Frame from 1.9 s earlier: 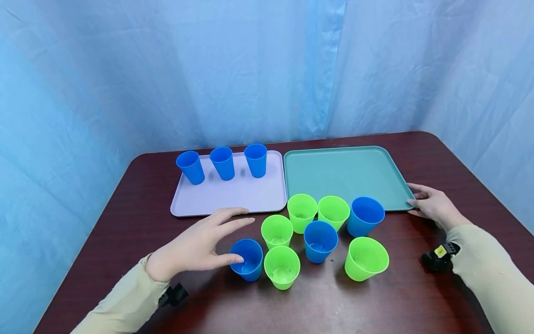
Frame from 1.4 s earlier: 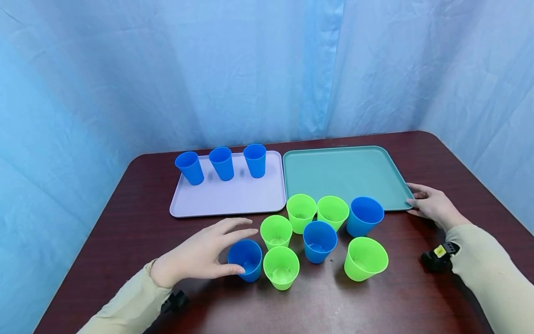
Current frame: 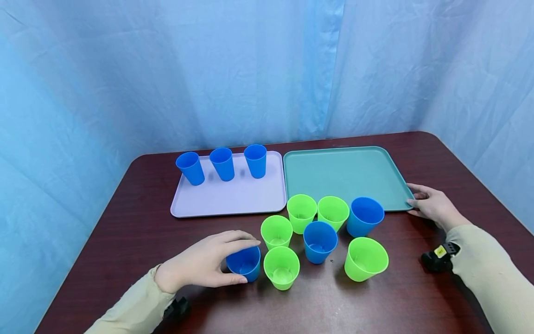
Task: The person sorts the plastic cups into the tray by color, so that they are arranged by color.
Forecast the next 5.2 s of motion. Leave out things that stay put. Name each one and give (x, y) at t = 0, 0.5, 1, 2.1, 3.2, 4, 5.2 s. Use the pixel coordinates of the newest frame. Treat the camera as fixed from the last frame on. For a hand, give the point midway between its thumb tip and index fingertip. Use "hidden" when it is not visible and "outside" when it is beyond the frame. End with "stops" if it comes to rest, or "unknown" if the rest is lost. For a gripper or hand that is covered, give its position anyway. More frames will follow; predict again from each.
blue plastic cup: (244, 261) (243, 261) (237, 250) (198, 210) (186, 191) stops
left hand: (258, 260) (257, 259) (250, 248) (208, 206) (195, 184) (194, 179) (188, 175)

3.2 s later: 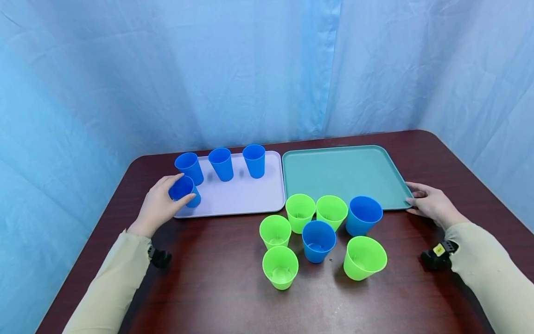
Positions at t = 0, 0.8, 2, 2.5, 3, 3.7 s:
left hand: (194, 184) (193, 180) (187, 175) (193, 173) (213, 171) (248, 178)

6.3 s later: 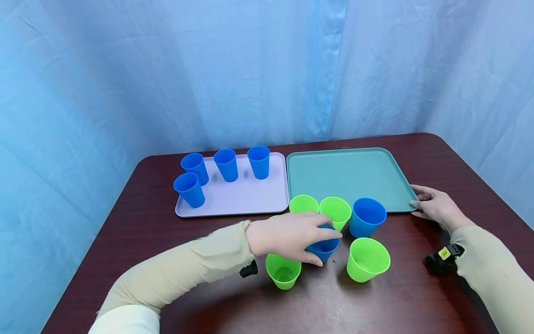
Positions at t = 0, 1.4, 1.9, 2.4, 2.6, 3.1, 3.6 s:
blue plastic cup: (324, 244) (325, 252) (326, 252) (323, 246) (317, 238) (292, 213) (260, 195)
left hand: (335, 250) (334, 253) (335, 254) (333, 250) (328, 244) (300, 218) (270, 199)

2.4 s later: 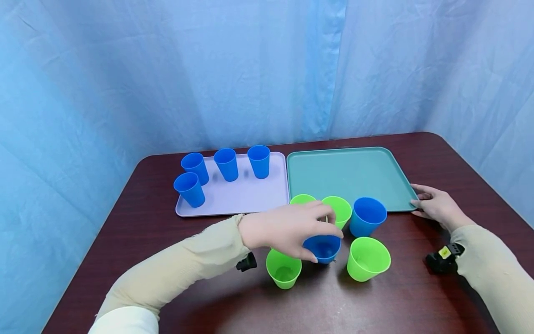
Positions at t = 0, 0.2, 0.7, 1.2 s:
blue plastic cup: (323, 245) (317, 238) (292, 213) (260, 194)
left hand: (333, 249) (328, 244) (300, 218) (270, 199)

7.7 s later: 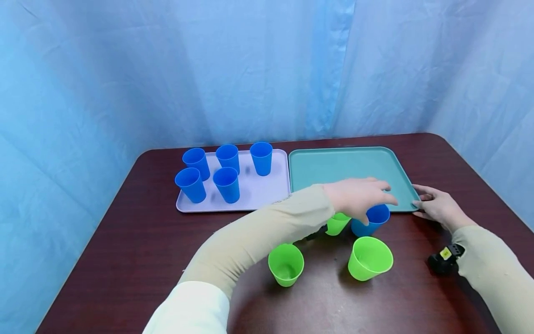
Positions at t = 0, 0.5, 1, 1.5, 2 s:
blue plastic cup: (371, 219) (372, 221) (374, 221) (386, 212) (384, 189)
left hand: (386, 215) (383, 221) (385, 222) (395, 213) (395, 192)

